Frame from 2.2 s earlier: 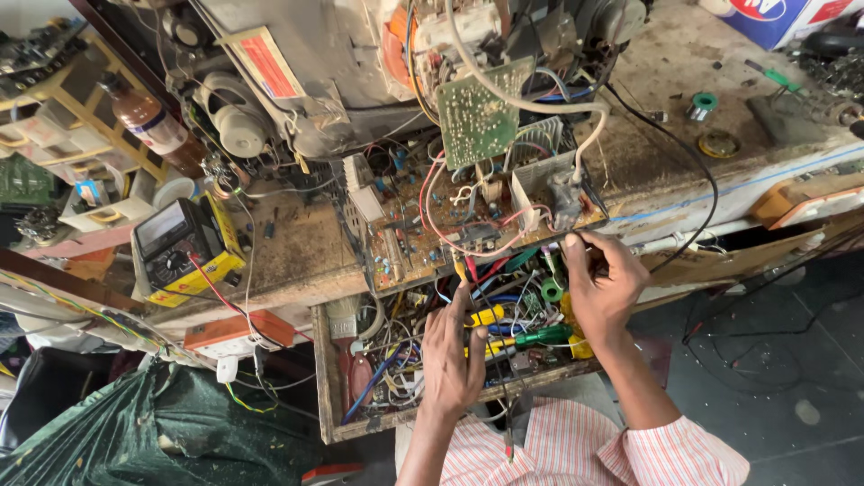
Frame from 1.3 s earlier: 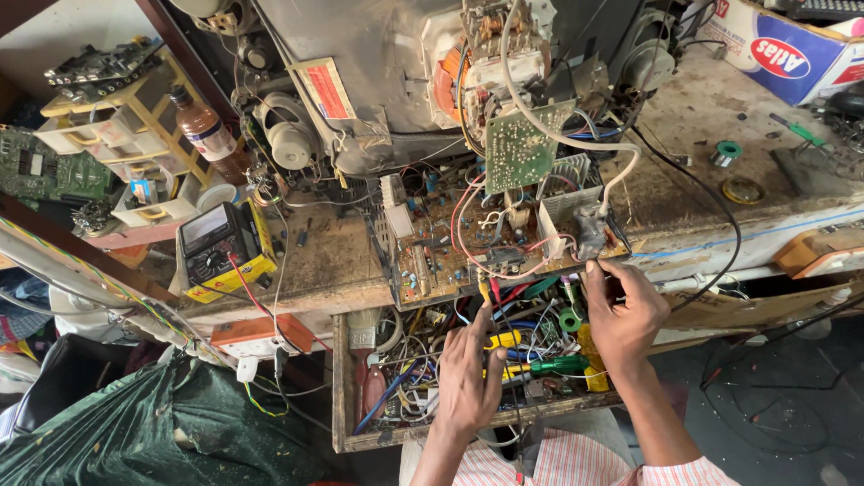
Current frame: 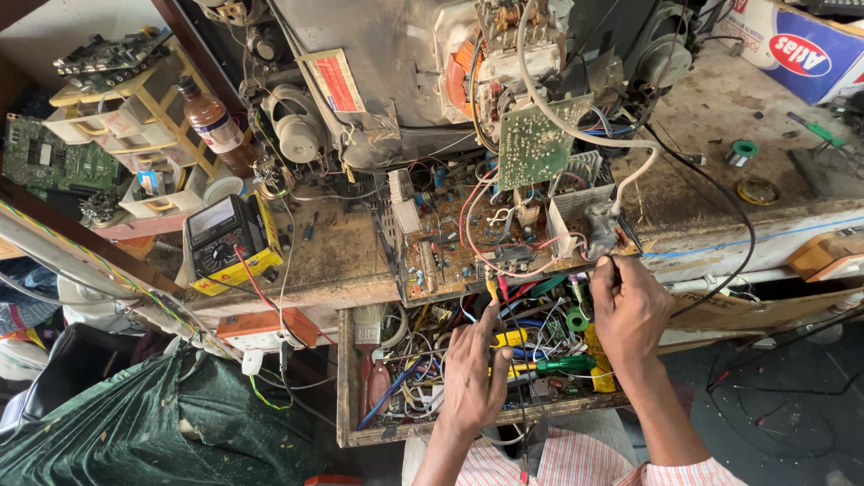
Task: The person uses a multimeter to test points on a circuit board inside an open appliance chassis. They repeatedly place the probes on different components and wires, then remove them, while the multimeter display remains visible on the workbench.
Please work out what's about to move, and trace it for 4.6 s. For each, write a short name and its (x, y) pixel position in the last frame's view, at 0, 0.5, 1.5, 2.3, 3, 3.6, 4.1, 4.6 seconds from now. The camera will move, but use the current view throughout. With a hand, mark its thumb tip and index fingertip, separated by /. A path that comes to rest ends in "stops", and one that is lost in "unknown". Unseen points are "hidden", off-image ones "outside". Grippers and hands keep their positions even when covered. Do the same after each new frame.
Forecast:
left hand: (506, 345)/(488, 298) (507, 347)/(490, 301) (490, 345)/(473, 300) (479, 345)/(463, 299) (476, 326)/(461, 285) (474, 327)/(460, 287) (474, 326)/(460, 286) (446, 348)/(432, 304)
right hand: (605, 262)/(607, 268) (604, 266)/(609, 267) (586, 265)/(591, 265) (573, 266)/(580, 266) (564, 255)/(571, 251) (564, 256)/(569, 254) (557, 256)/(563, 249) (537, 270)/(544, 267)

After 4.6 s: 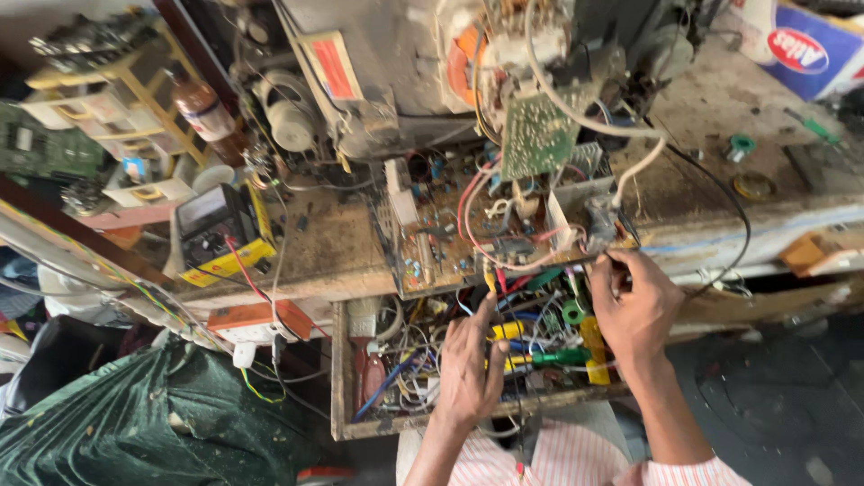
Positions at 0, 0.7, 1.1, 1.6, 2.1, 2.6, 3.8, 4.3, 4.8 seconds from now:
green-handled screwdriver with yellow shaft: (540, 358) (540, 358) (540, 358) (540, 358) (540, 358) (540, 358) (529, 296) (544, 284) (544, 268)
left hand: (504, 337)/(487, 290) (452, 251)/(438, 228) (409, 254)/(408, 236) (389, 252)/(393, 240) (420, 252)/(417, 245) (418, 258)/(416, 249) (433, 280)/(433, 271) (442, 274)/(440, 265) (440, 273)/(439, 265)
right hand: (602, 255)/(610, 252) (563, 209)/(568, 214) (529, 255)/(527, 247) (511, 268)/(510, 261) (518, 268)/(513, 258) (517, 273)/(513, 264) (539, 295)/(533, 281) (547, 287)/(540, 274) (544, 272)/(538, 259)

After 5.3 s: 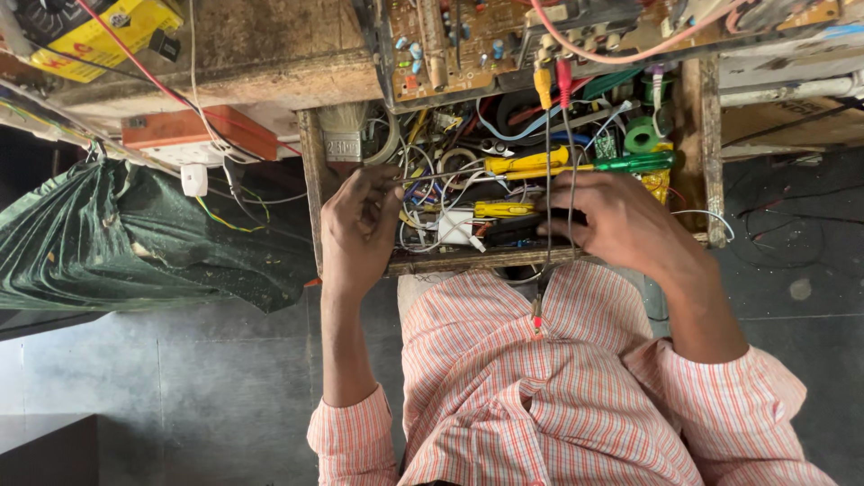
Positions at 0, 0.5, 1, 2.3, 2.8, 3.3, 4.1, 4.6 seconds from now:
black AV cable with red and yellow plugs: (559, 205) (559, 205) (559, 205) (545, 200) (553, 215) (538, 254) stops
flat black hand tool: (524, 227) (560, 131) (556, 145) (556, 145) (556, 145) (556, 145) hidden hidden
left hand: (396, 188)/(393, 170) (381, 188)/(377, 169) (381, 191)/(377, 174) (374, 175)/(370, 156) (375, 181)/(370, 161) (393, 189)/(388, 167) (395, 231)/(390, 210) (400, 260)/(393, 237)
right hand: (545, 232)/(545, 212) (569, 149)/(584, 139) (561, 192)/(578, 171) (551, 85)/(545, 49) (585, 148)/(577, 124) (593, 186)/(603, 171) (763, 122)/(776, 119) (828, 141)/(826, 157)

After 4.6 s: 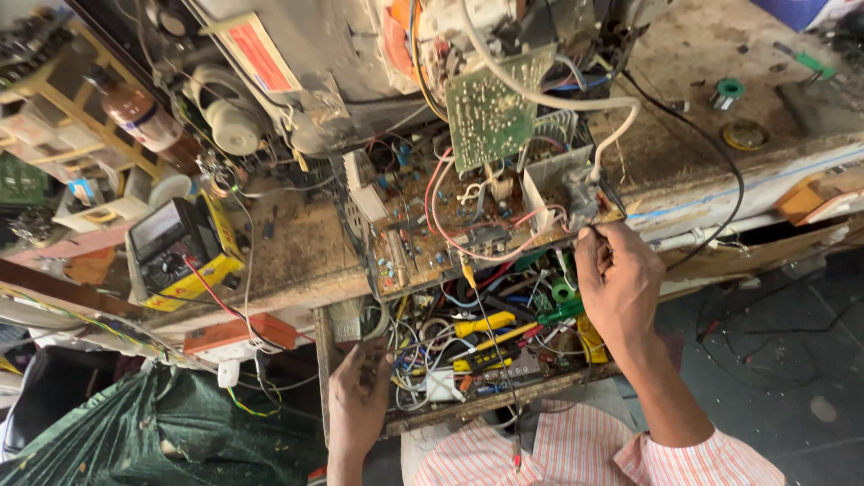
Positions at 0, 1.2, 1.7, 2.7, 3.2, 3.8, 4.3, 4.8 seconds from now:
left hand: (388, 358)/(382, 342) (390, 363)/(385, 349) (388, 362)/(382, 348) (375, 368)/(370, 353) (350, 375)/(346, 359) (349, 379)/(344, 362) (339, 392)/(334, 374) (333, 395)/(330, 378)
right hand: (586, 232)/(593, 239) (586, 240)/(594, 240) (587, 238)/(598, 254) (578, 248)/(591, 245) (569, 254)/(581, 249) (565, 256)/(576, 253) (557, 267)/(569, 262) (554, 268)/(565, 264)

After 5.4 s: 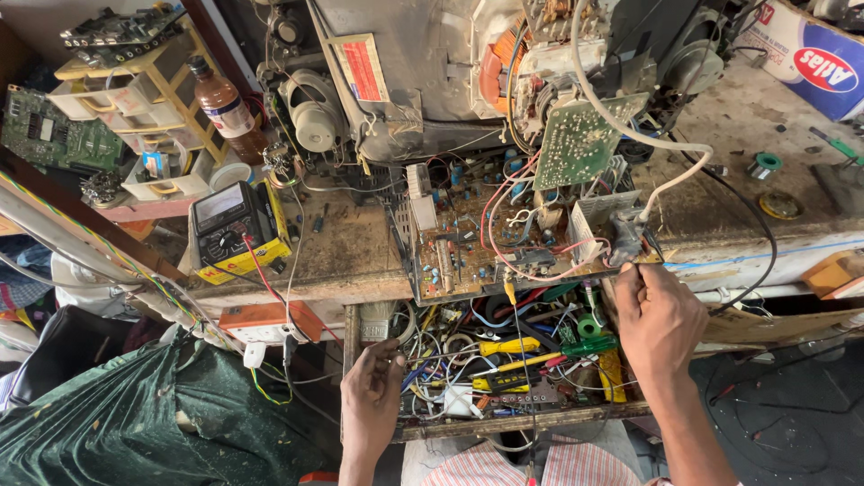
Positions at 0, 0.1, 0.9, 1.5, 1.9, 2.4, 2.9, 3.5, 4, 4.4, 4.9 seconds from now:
left hand: (399, 359)/(395, 345) (399, 360)/(395, 346) (394, 361)/(391, 346) (391, 367)/(387, 351) (383, 381)/(380, 364) (383, 384)/(378, 367) (378, 393)/(375, 375) (377, 395)/(373, 377) stops
right hand: (629, 270)/(634, 282) (630, 269)/(636, 281) (620, 272)/(630, 273) (619, 277)/(631, 278) (620, 291)/(629, 290) (617, 295)/(628, 296) (619, 304)/(628, 304) (620, 307)/(632, 306) stops

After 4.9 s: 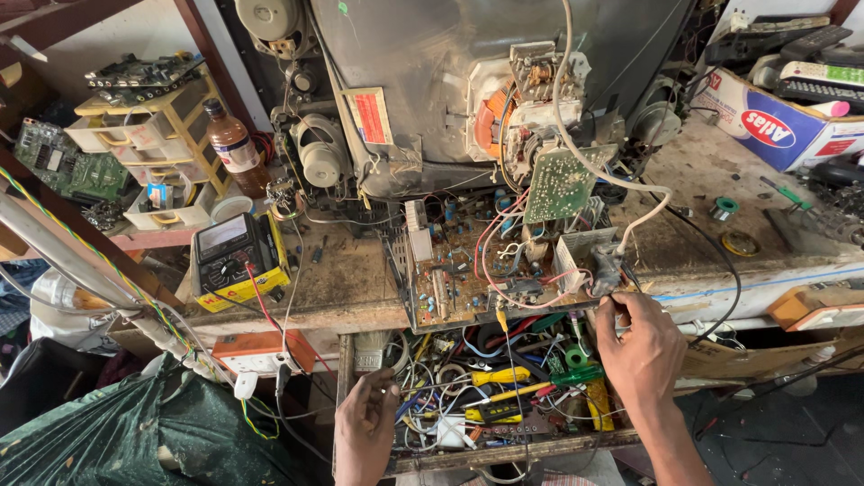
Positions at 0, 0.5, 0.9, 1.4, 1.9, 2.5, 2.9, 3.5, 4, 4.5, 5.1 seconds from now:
left hand: (393, 389)/(389, 374) (385, 391)/(382, 375) (371, 391)/(370, 378) (312, 386)/(306, 374) (219, 378)/(213, 348) (224, 382)/(213, 349) (226, 379)/(218, 347) (226, 378)/(218, 345) (224, 374)/(218, 346) (232, 378)/(222, 347) (244, 371)/(232, 339)
right hand: (607, 303)/(616, 298) (603, 298)/(611, 311) (596, 304)/(605, 302) (593, 306)/(603, 305) (611, 312)/(615, 307) (594, 303)/(606, 305) (587, 304)/(599, 304) (587, 302)/(597, 301) (589, 301)/(599, 300) (586, 300)/(596, 301) (594, 304)/(599, 296)

